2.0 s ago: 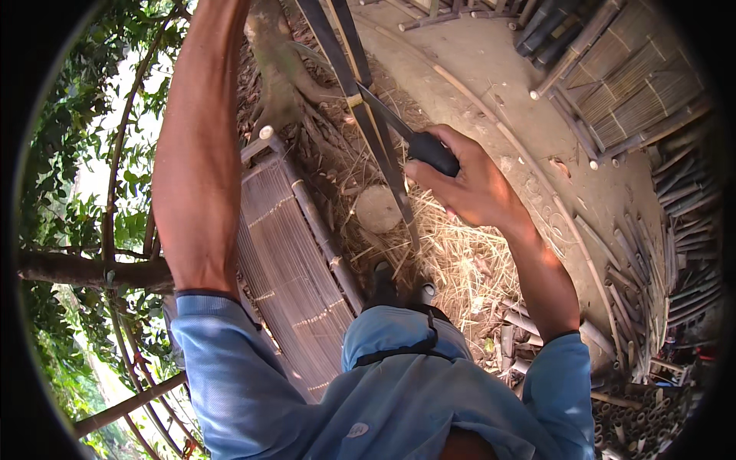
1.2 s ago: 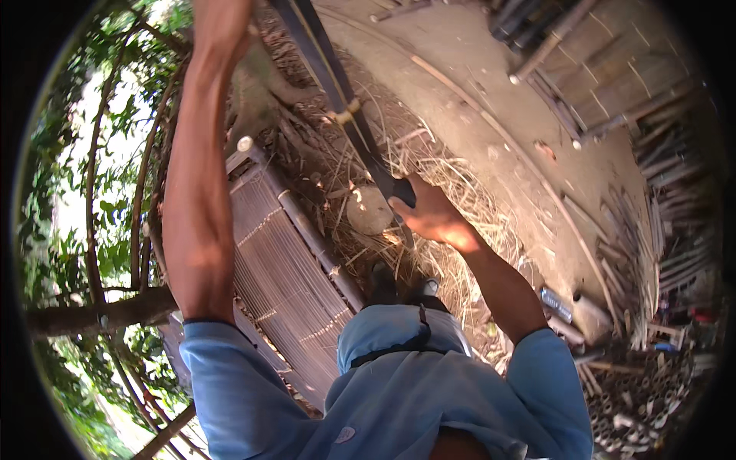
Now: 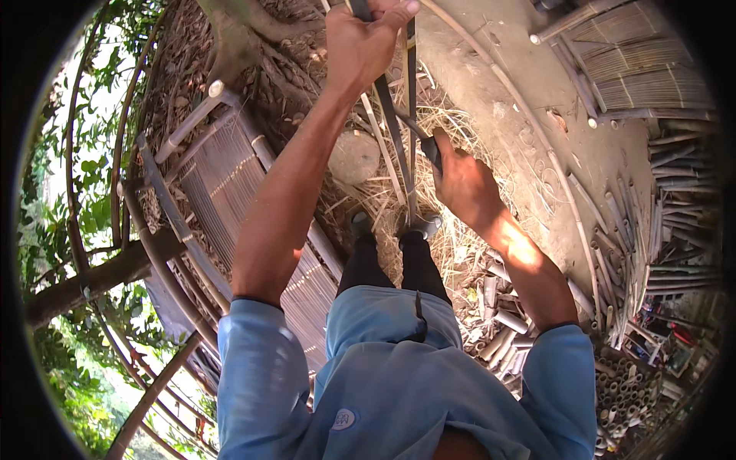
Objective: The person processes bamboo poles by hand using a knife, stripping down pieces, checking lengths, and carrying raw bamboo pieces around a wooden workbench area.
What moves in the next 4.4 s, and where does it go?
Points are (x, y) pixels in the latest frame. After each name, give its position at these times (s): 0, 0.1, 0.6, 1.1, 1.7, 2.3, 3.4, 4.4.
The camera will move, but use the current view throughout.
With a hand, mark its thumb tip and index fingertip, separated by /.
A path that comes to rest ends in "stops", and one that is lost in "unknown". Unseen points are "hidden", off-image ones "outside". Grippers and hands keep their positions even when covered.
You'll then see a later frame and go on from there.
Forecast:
black-handled knife: (414, 128) (424, 130) (421, 179) (424, 198) (416, 192) (424, 215) (424, 211) (375, 198)
long dark bamboo slat: (377, 75) (387, 80) (373, 89) (389, 97) (389, 119) (400, 131) (349, 107) (232, 284)
thin pale bamboo strip: (381, 140) (383, 143) (372, 90) (380, 83) hidden hidden (356, 86) (356, 86)
left hand: (408, 6)/(403, 24) (416, 5)/(412, 22) outside outside (411, 117)/(403, 115) (423, 106)/(417, 105) (330, 66)/(347, 71) (226, 281)/(240, 267)
right hand: (436, 167)/(440, 142) (437, 159)/(438, 132) (426, 200)/(431, 191) (429, 210)/(434, 200) (422, 211)/(425, 203) (434, 233)/(437, 227) (426, 231)/(432, 230) (415, 219)/(420, 199)

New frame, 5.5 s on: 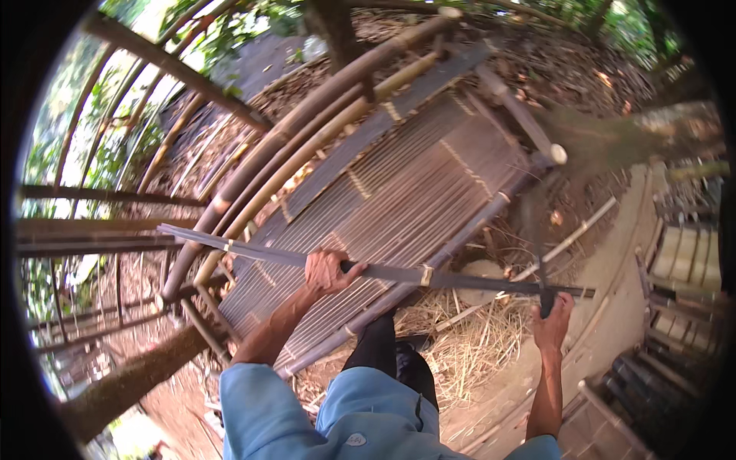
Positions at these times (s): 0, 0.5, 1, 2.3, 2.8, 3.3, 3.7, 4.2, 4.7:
black-handled knife: (542, 270) (492, 310) (481, 326) (454, 258) (440, 227) stops
long dark bamboo slat: (362, 270) (346, 174) (348, 131) (367, 129) stops
left hand: (366, 266)/(347, 265) (364, 163)/(347, 180) (352, 122)/(338, 134) (353, 141)/(338, 128) (352, 282)/(348, 283) (353, 334)/(350, 331) (362, 368)/(358, 365) (362, 369)/(358, 365) (354, 374)/(351, 370)
right hand: (536, 306)/(556, 294) (485, 338)/(502, 335) (463, 365)/(480, 369) (433, 293)/(445, 293) (418, 270)/(430, 268) (392, 412)/(390, 413) (332, 434)/(336, 435) (357, 438)/(360, 440) (373, 444)/(387, 450)

